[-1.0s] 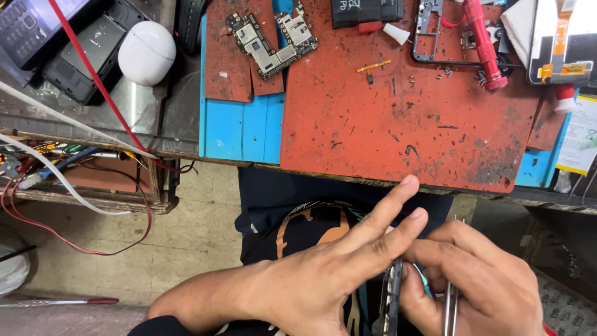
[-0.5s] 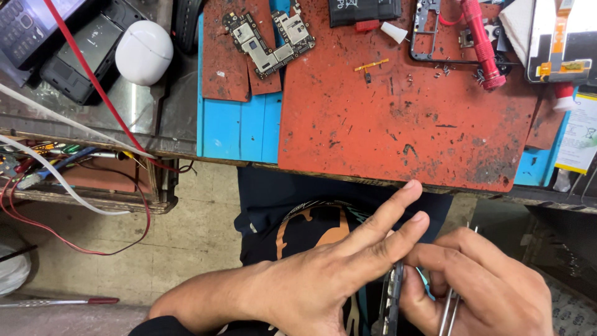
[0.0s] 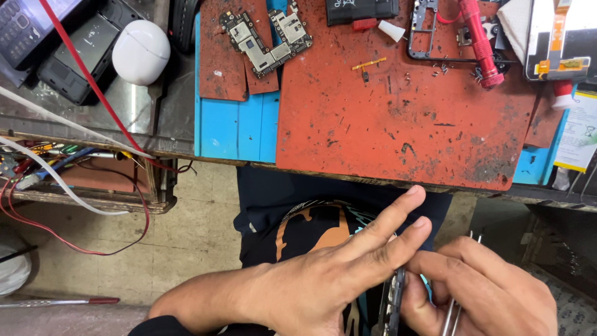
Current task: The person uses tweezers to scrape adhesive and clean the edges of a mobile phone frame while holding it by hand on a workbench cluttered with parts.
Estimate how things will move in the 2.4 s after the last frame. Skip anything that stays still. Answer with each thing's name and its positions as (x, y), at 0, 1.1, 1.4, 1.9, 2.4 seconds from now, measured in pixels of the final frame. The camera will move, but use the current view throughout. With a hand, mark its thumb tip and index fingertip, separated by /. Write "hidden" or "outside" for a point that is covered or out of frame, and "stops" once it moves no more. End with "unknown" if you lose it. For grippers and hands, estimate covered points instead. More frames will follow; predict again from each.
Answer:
black phone frame: (393, 304) (361, 275) (359, 275) (354, 278) (352, 279)
metal tweezers: (454, 306) (458, 294) (427, 296) (419, 304) (417, 300)
left hand: outside/(399, 231) (350, 319)/(384, 185) (347, 316)/(383, 189) (343, 321)/(377, 193) (341, 325)/(373, 194)
right hand: (414, 266)/(415, 253) (426, 279)/(445, 287) (384, 269)/(411, 278) (379, 271)/(397, 274) (375, 267)/(400, 272)

